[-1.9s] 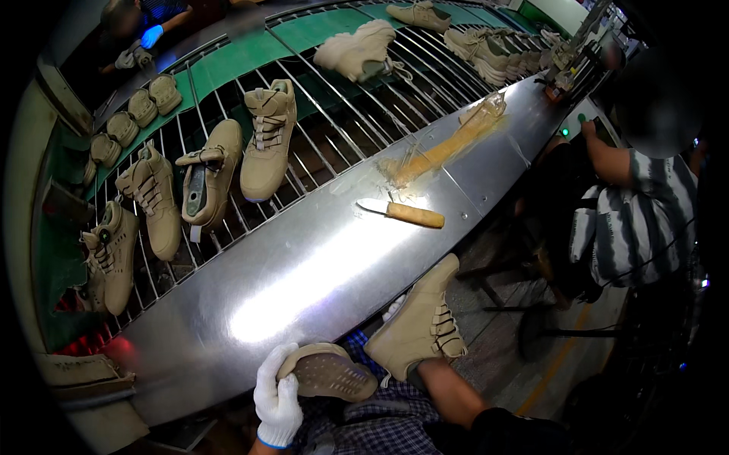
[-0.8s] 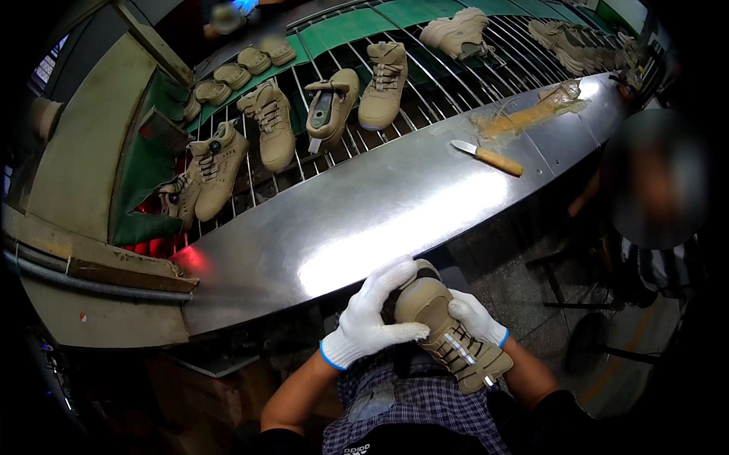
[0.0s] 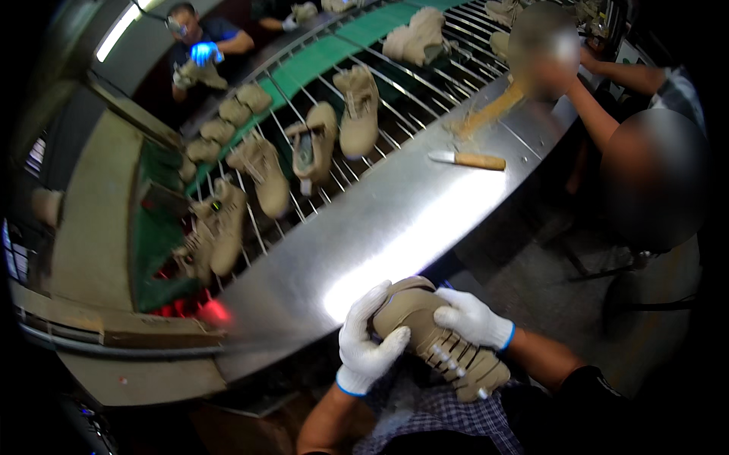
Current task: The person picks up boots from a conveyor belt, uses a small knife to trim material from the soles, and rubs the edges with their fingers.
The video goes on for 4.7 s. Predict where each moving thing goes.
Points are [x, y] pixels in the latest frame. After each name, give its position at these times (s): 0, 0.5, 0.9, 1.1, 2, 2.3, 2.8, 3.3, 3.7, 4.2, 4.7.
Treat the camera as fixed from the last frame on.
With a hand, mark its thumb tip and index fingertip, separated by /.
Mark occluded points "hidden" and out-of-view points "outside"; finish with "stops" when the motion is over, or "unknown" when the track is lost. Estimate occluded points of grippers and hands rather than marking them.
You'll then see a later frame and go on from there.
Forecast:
tan lace-up boot upper: [439, 337] [387, 377] [382, 383] [386, 384] [372, 386] [405, 374] [431, 358] [409, 378] [410, 381] [431, 366] [417, 380]
tan rubber sole: [404, 287] [366, 327] [355, 332] [365, 340] [355, 342] [372, 330] [398, 311] [377, 324] [390, 313] [392, 328] [394, 341]
left hand: [407, 331]/[379, 289] [317, 333]/[317, 326] [315, 336]/[325, 324] [319, 337]/[333, 328] [302, 331]/[318, 318] [355, 289]/[368, 264] [401, 341]/[383, 319] [383, 337]/[367, 304] [377, 325]/[386, 318] [407, 318]/[394, 303] [388, 363]/[384, 319]
right hand: [431, 314]/[423, 307] [408, 342]/[393, 319] [370, 341]/[348, 320] [394, 352]/[360, 328] [400, 385]/[369, 350] [378, 336]/[358, 284] [423, 280]/[412, 260] [397, 332]/[384, 286] [415, 349]/[395, 302] [423, 301]/[411, 282] [416, 326]/[404, 296]

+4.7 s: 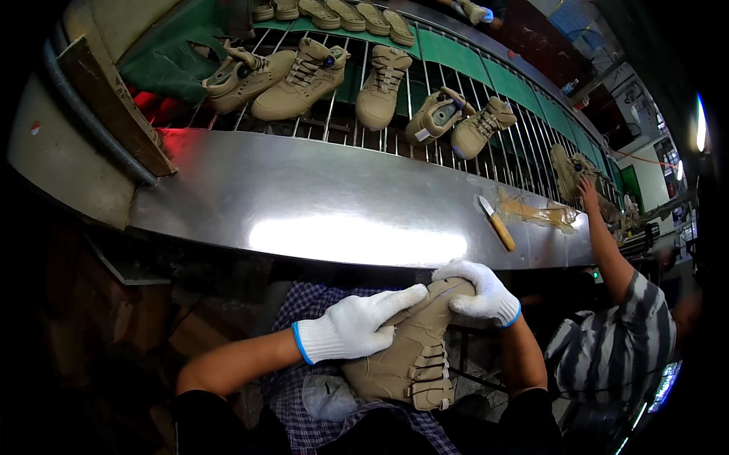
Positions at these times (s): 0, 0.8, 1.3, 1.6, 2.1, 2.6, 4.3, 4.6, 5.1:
tan lace-up boot upper: [408, 355] [365, 338] [387, 341] [381, 342] [370, 341] [369, 342] [351, 325] [361, 363] [356, 322]
tan rubber sole: [408, 309] [354, 255] [391, 260] [386, 257] [382, 251] [378, 252] [331, 265] [399, 302] [342, 350]
small wooden-handled knife: [497, 224] [497, 224] [445, 274] [418, 280] [409, 272] [408, 281] [493, 230] stops
left hand: [387, 326]/[420, 286] [380, 286]/[342, 243] [411, 292]/[376, 244] [396, 286]/[374, 241] [390, 283]/[371, 237] [387, 285]/[367, 240] [357, 299]/[334, 233] [275, 299]/[306, 281] [384, 278]/[380, 297]
right hand: [446, 308]/[435, 278] [456, 224]/[467, 195] [462, 282]/[456, 259] [425, 306]/[440, 291] [429, 272]/[447, 264] [417, 304]/[426, 273] [415, 270]/[422, 214] [415, 384]/[467, 288] [336, 368]/[355, 319]

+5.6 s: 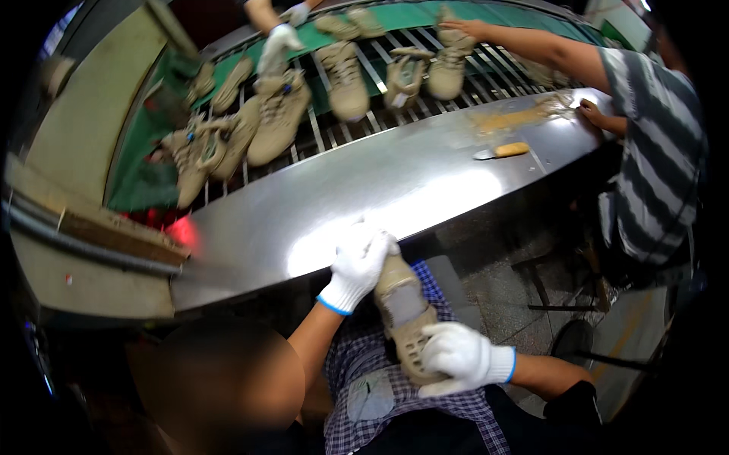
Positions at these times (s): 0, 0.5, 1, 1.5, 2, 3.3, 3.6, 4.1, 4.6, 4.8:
tan lace-up boot upper: [399, 293] [396, 275] [397, 274] [404, 277] [348, 213] [280, 165] [271, 187] [279, 223] [288, 233] [291, 233]
tan rubber sole: [415, 339] [424, 318] [422, 303] [423, 301] [413, 171] [282, 115] [270, 145] [276, 179] [267, 194] [267, 195]
small wooden-handled knife: [503, 151] [503, 151] [503, 151] [503, 151] [503, 151] [503, 151] [503, 151] [488, 142] [304, 177] [297, 177]
left hand: [384, 232]/[391, 247] [415, 343]/[395, 309] [419, 327]/[390, 309] [395, 328]/[364, 259] [379, 257]/[314, 178] [264, 150]/[222, 132] [238, 177]/[207, 173] [271, 231]/[247, 214] [314, 186]/[295, 154] [311, 185]/[295, 157]
right hand: [421, 396]/[430, 367] [422, 344]/[428, 294] [426, 332]/[424, 277] [420, 330]/[413, 283] [427, 170]/[401, 126] [292, 142]/[297, 113] [353, 192]/[346, 169] [492, 157]/[495, 146] [319, 197]/[321, 170] [308, 193]/[315, 166]

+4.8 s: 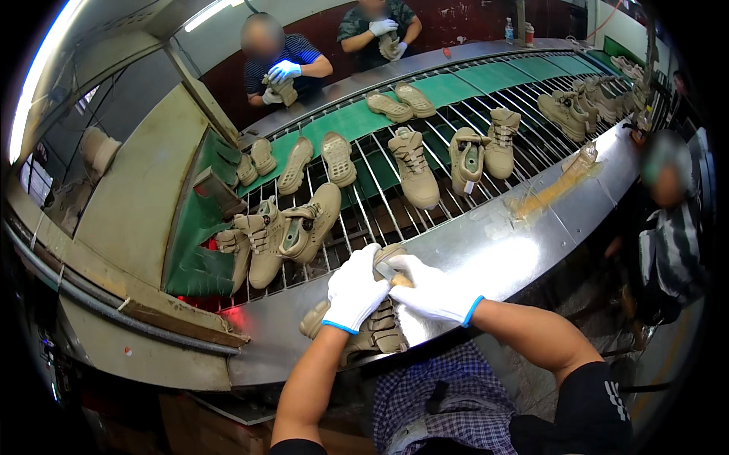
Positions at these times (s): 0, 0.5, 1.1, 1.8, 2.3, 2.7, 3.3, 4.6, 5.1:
tan lace-up boot upper: [374, 318] [365, 322] [368, 319] [364, 321] [357, 326] [353, 327] [350, 328] [377, 330] [367, 327]
tan rubber sole: [351, 284] [343, 289] [344, 286] [336, 290] [331, 296] [331, 297] [328, 297] [366, 290] [360, 297]
small wooden-handled knife: [396, 278] [412, 275] [387, 279] [381, 274] [380, 275] [369, 288] [432, 257] [362, 323] [333, 336]
left hand: [392, 276]/[375, 249] [391, 277]/[371, 250] [386, 274]/[367, 250] [380, 275]/[364, 253] [384, 281]/[362, 254] [376, 282]/[358, 258] [374, 287]/[353, 260] [359, 327]/[341, 292] [351, 329]/[336, 299]
right hand: [395, 286]/[396, 259] [415, 283]/[423, 274] [389, 281]/[393, 277] [388, 280]/[394, 272] [393, 270]/[400, 273] [371, 278]/[389, 300] [418, 255]/[431, 272] [395, 334]/[388, 310] [360, 345]/[343, 322]

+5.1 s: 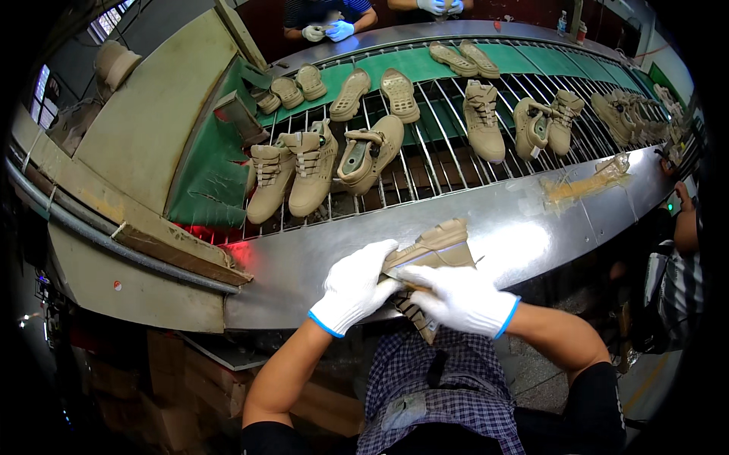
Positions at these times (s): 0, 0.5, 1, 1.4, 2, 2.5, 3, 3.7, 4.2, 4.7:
tan lace-up boot upper: [424, 279] [430, 277] [418, 271] [406, 272] [406, 263] [399, 271] [392, 276] [381, 274] [376, 279] [380, 286]
tan rubber sole: [421, 243] [429, 228] [423, 220] [414, 218] [401, 213] [403, 217] [399, 222] [390, 221] [387, 226] [354, 257]
small wooden-handled knife: [415, 284] [471, 253] [458, 246] [433, 247] [452, 247] [432, 246] [425, 248] [413, 245] [399, 254] [454, 264]
left hand: [405, 279]/[394, 242] [426, 266]/[406, 225] [429, 264]/[412, 215] [421, 262]/[404, 213] [415, 250]/[388, 201] [424, 253]/[399, 203] [413, 259]/[394, 204] [403, 255]/[386, 200] [392, 250]/[381, 202] [399, 294]/[404, 243]
right hand: [419, 298]/[404, 270] [476, 269]/[464, 238] [459, 258]/[448, 230] [436, 261]/[426, 241] [455, 253]/[448, 234] [435, 255]/[429, 234] [433, 262]/[424, 233] [419, 257]/[407, 230] [413, 271]/[393, 242] [454, 276]/[447, 247]

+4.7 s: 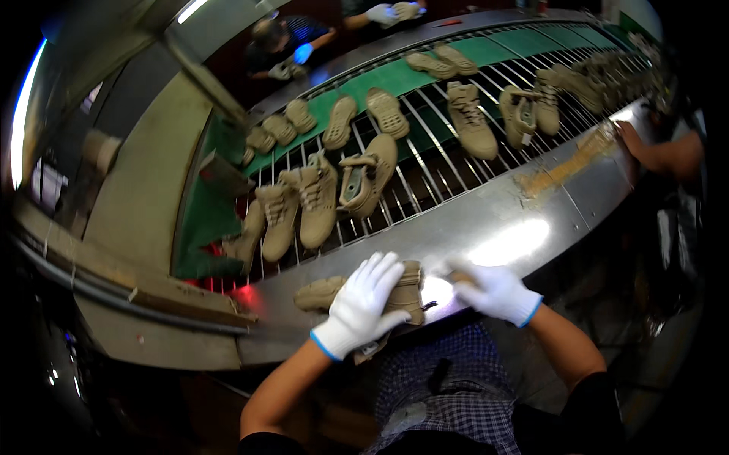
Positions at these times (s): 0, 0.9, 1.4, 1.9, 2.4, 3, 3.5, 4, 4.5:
tan lace-up boot upper: [382, 312] [376, 304] [388, 310] [376, 322] [368, 319] [367, 309] stops
tan rubber sole: [353, 288] [376, 265] [384, 278] [379, 288] [361, 282] [361, 277] stops
small wooden-handled knife: [458, 276] [509, 238] [509, 238] [509, 238] [509, 238] [529, 220] [435, 273] [368, 300] [359, 304]
left hand: [403, 316]/[398, 268] [410, 321]/[369, 299] [434, 336]/[420, 321] [416, 354]/[411, 338] [406, 353]/[410, 337] [352, 294]/[338, 261] [359, 306]/[348, 280] [352, 302]/[342, 278] [350, 306]/[342, 282]
right hand: [458, 290]/[447, 261] [419, 260]/[410, 243] [423, 291]/[447, 280] [426, 327]/[428, 293] [396, 306]/[403, 294] [528, 239]/[524, 213] [436, 283]/[438, 266] [360, 312]/[384, 305] [358, 317]/[364, 304]

